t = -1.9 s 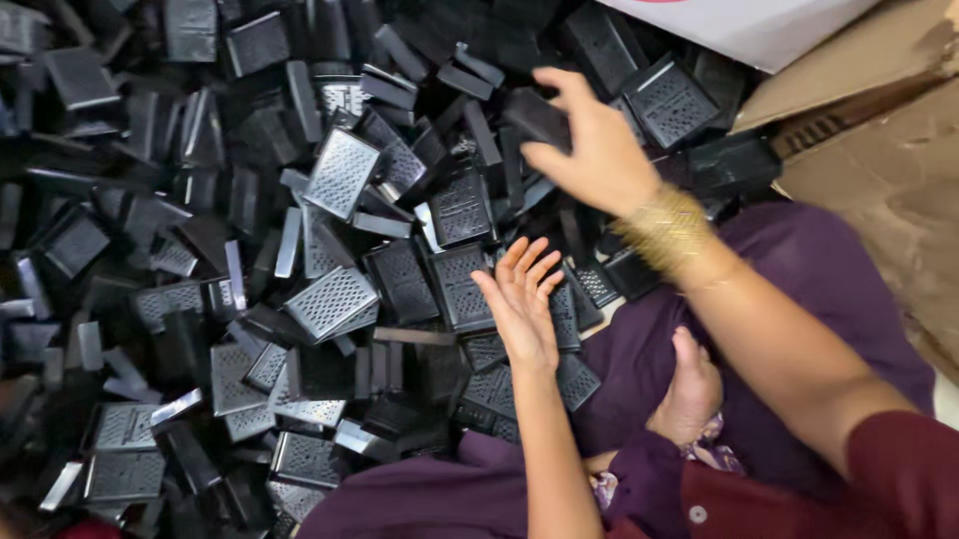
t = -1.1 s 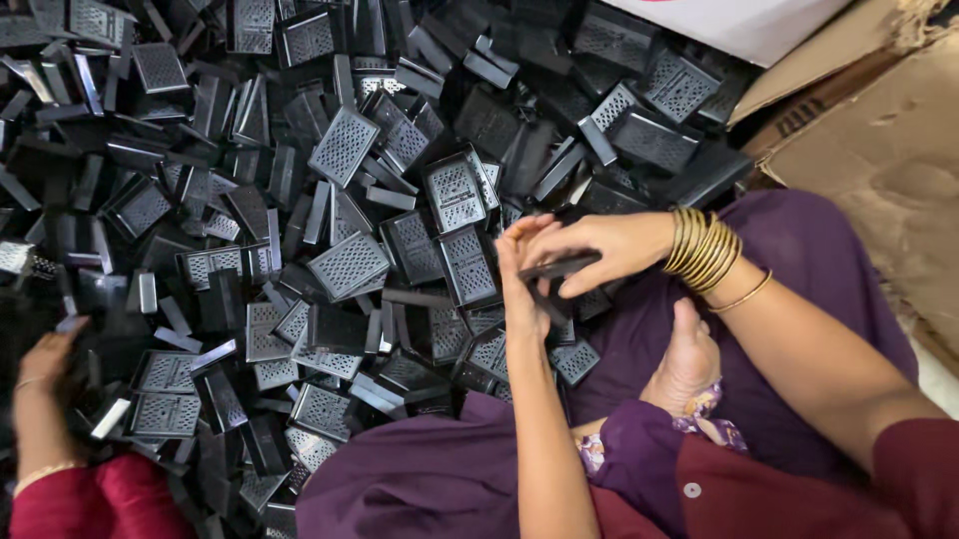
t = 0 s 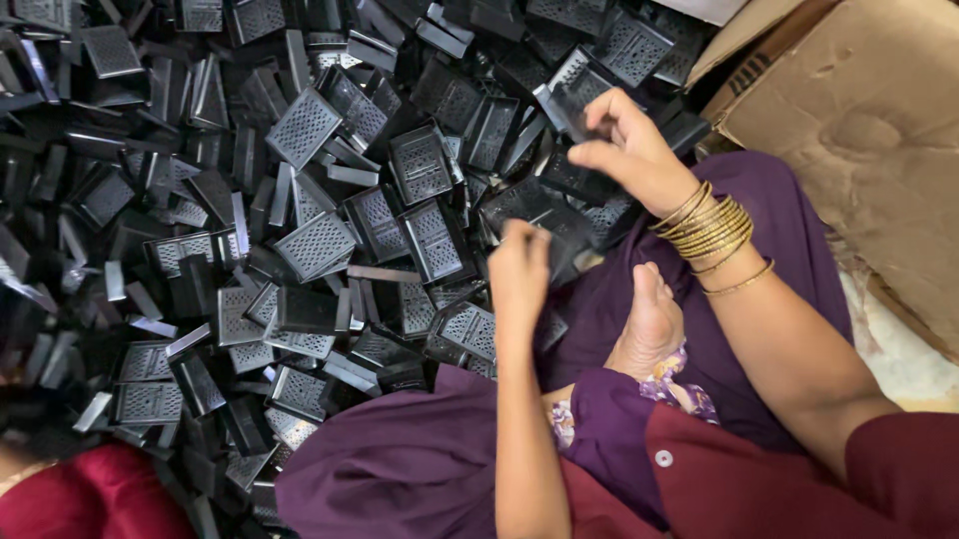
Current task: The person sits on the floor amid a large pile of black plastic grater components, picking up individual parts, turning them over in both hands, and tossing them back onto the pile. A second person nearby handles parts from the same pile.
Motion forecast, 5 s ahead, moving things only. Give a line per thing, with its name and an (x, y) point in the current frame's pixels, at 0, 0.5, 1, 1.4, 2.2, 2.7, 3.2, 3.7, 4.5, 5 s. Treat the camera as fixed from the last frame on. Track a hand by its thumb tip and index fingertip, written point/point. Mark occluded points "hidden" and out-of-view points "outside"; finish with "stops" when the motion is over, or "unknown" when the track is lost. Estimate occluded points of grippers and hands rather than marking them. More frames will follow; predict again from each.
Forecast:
black plastic grater cover: (577, 102) (520, 179) (494, 241) (489, 251) (481, 258) (504, 283) hidden hidden hidden hidden
black perforated grater tray: (551, 243) (491, 236) (479, 252) (479, 259) (477, 263) (502, 288) hidden hidden hidden hidden
black plastic grater case: hidden hidden hidden hidden hidden hidden hidden (393, 62) (466, 250) (473, 245)
left hand: (545, 238)/(538, 233) (428, 239)/(446, 193) (439, 250)/(445, 206) (438, 246)/(439, 208) (402, 266)/(423, 238) (417, 271)/(460, 273) (411, 277)/(453, 247) (450, 237)/(488, 228) (415, 256)/(431, 209) (421, 253)/(440, 213)
right hand: (574, 156)/(592, 124) (516, 212)/(524, 155) (493, 283)/(478, 206) (493, 290)/(468, 216) (501, 273)/(474, 221) (538, 301)/(530, 273) (538, 201)/(520, 186) (399, 91)/(383, 64) (482, 295)/(485, 246) (478, 291)/(462, 211)

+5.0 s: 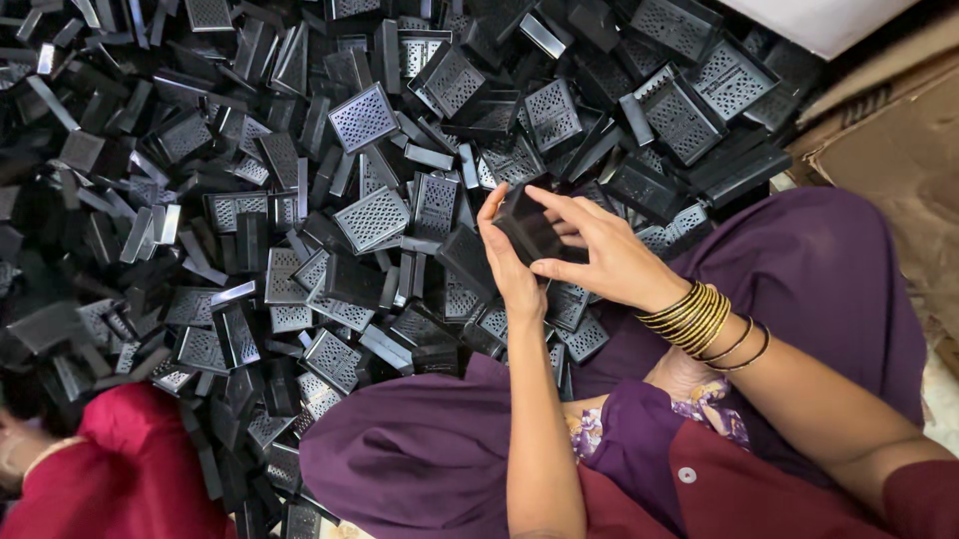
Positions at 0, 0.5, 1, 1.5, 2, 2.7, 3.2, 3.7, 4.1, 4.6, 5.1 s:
black plastic grater case: (536, 228) (531, 235) (535, 233) (523, 251) (558, 278) hidden hidden hidden hidden hidden hidden
left hand: (483, 229)/(504, 192) (481, 226)/(500, 189) (495, 225)/(513, 190) (449, 244)/(474, 233) unknown
right hand: (537, 273)/(532, 192) (538, 277)/(524, 195) (542, 273)/(524, 199) (542, 270)/(531, 222) (563, 302)/(559, 269) (728, 305)/(705, 280) (565, 314)/(556, 310) (567, 205)/(569, 198) (530, 222)/(530, 214) (348, 80)/(364, 30) (315, 168)/(309, 146)

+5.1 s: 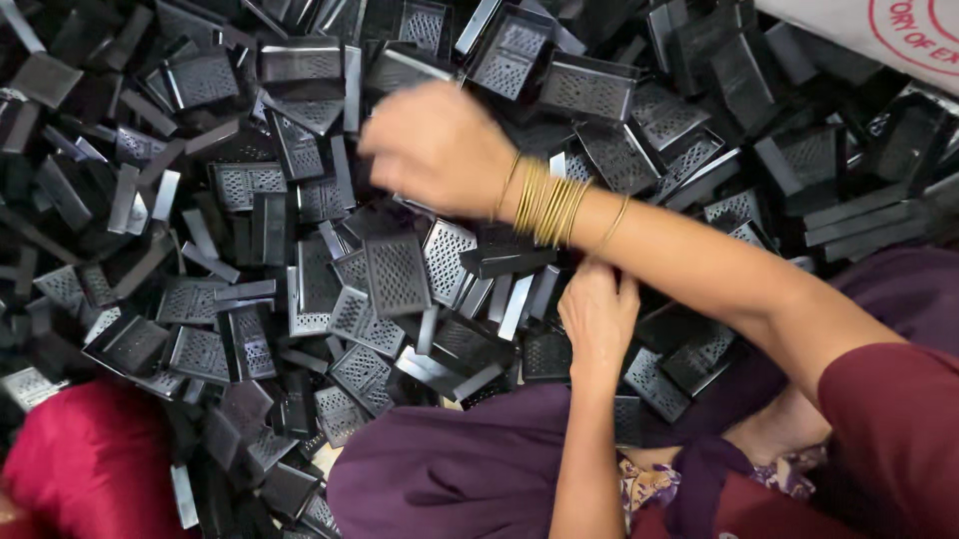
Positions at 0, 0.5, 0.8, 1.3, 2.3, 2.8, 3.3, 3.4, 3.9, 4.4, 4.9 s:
black plastic grater tray: hidden hidden hidden hidden (605, 245) (610, 242) (585, 245) (578, 247) (618, 254) (592, 282) (599, 297)
black perforated grater half: hidden hidden hidden hidden hidden hidden hidden (596, 28) (680, 226) (630, 254) (659, 240)
left hand: (629, 264)/(617, 267) (634, 256)/(620, 273) (633, 258)/(623, 265) (645, 258)/(640, 264) (567, 239)/(581, 200) (558, 234)/(602, 201) (530, 237)/(575, 193) (526, 237)/(569, 195) (613, 279)/(572, 222) (640, 293)/(594, 239) (634, 299)/(582, 245)
right hand: (392, 173)/(386, 144) (532, 118)/(559, 86) (409, 194)/(372, 145) (542, 67)/(543, 52) (417, 123)/(388, 109) unknown

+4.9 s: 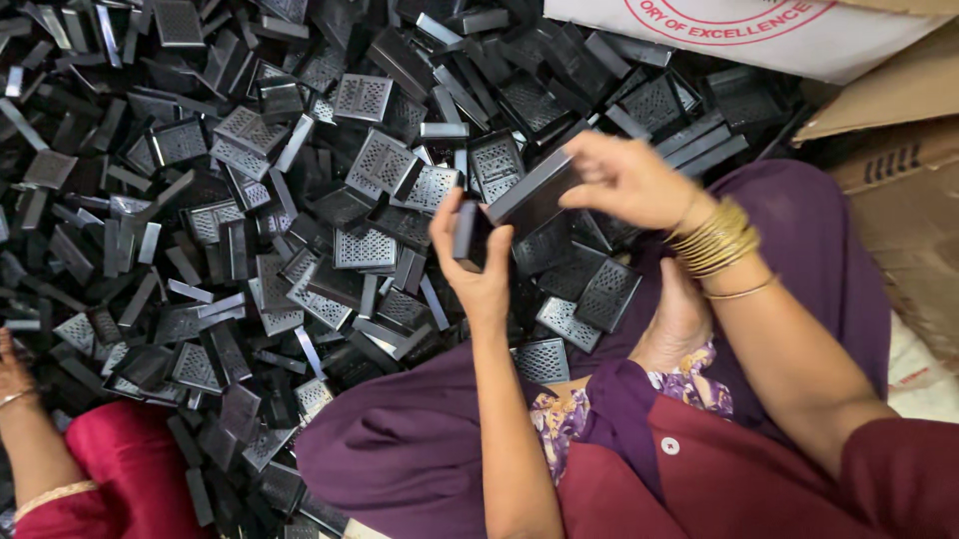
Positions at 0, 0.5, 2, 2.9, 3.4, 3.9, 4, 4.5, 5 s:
black plastic grater tray: (470, 235) (401, 269) (419, 278) (479, 247) (479, 246) (483, 249) (485, 251) (483, 282) (462, 291)
black perforated grater half: (533, 190) (585, 183) hidden hidden hidden hidden hidden hidden hidden
black perforated grater cover: hidden hidden (525, 209) (484, 213) (489, 236) (490, 242) (493, 246) (487, 277) (464, 286)
left hand: (496, 230)/(450, 197) (343, 284)/(362, 235) (369, 270)/(388, 233) (434, 233)/(458, 200) (436, 233)/(444, 199) (443, 236)/(445, 201) (439, 239)/(442, 202) (391, 275)/(445, 282) (375, 296)/(436, 293)
right hand: (581, 200)/(576, 160) (637, 272)/(611, 266) (528, 206)/(519, 184) (505, 252)/(496, 193) (500, 275)/(481, 198) (501, 282)/(471, 211) (501, 284)/(467, 213) (510, 294)/(475, 255) (495, 303)/(483, 274)

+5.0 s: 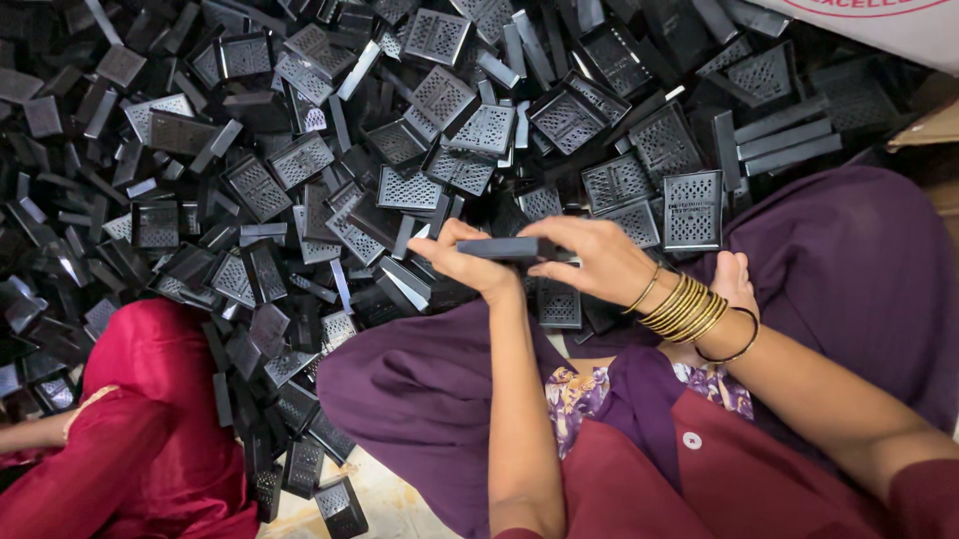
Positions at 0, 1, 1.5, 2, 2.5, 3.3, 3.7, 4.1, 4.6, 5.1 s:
black plastic grater tray: hidden hidden (528, 144) (485, 217) (499, 213) (530, 240) hidden hidden hidden hidden
black perforated grater cover: hidden hidden hidden (555, 136) (568, 147) (604, 79) (587, 89) (525, 154) (540, 129) (494, 198)
black rectangular grater base: hidden hidden hidden hidden hidden hidden (492, 131) (466, 213) (475, 213) (479, 218)
left hand: (415, 241)/(474, 250) (437, 216)/(472, 199) (484, 184)/(503, 153) (437, 198)/(460, 165) (456, 193)/(482, 158) (488, 188)/(489, 168) (492, 143)/(479, 84) (409, 209)/(428, 156) (422, 213)/(440, 162) (428, 215)/(447, 167)
right hand: (534, 269)/(528, 237) (526, 57)/outside (559, 163)/(553, 78) (601, 151)/(601, 106) (576, 160)/(573, 123) (592, 141)/(619, 110) (599, 140)/(614, 127) (540, 200)/(549, 149) (544, 190)/(549, 119) (519, 232)/(517, 163)

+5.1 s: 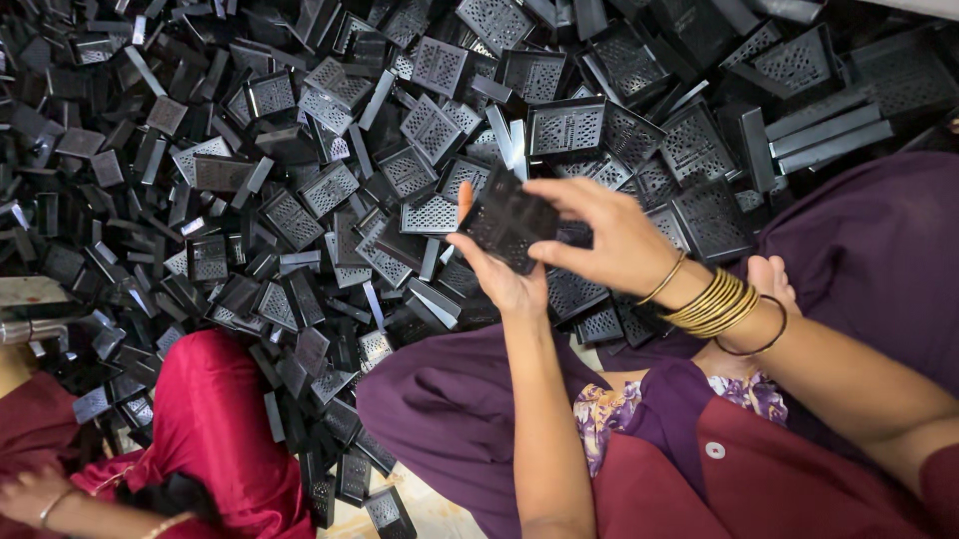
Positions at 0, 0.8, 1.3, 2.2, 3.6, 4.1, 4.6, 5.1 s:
black perforated grater cover: (509, 222) (517, 224) (511, 230) (493, 266) hidden hidden hidden hidden
black rectangular grater base: (499, 237) (508, 233) (509, 238) (494, 272) hidden hidden hidden hidden
left hand: (449, 238)/(465, 188) (469, 229)/(473, 184) (473, 221)/(460, 198) (418, 261)/(461, 276) (559, 223)/(553, 194) (277, 414)/(268, 412) (266, 466)/(257, 466) (271, 463)/(263, 461)
right hand: (538, 253)/(530, 185) (538, 269)/(522, 205) (536, 264)/(524, 199) (531, 291)/(543, 269) (657, 339)/(591, 318) (541, 316)/(531, 305) (496, 251)/(478, 241) (472, 153)/(470, 144)

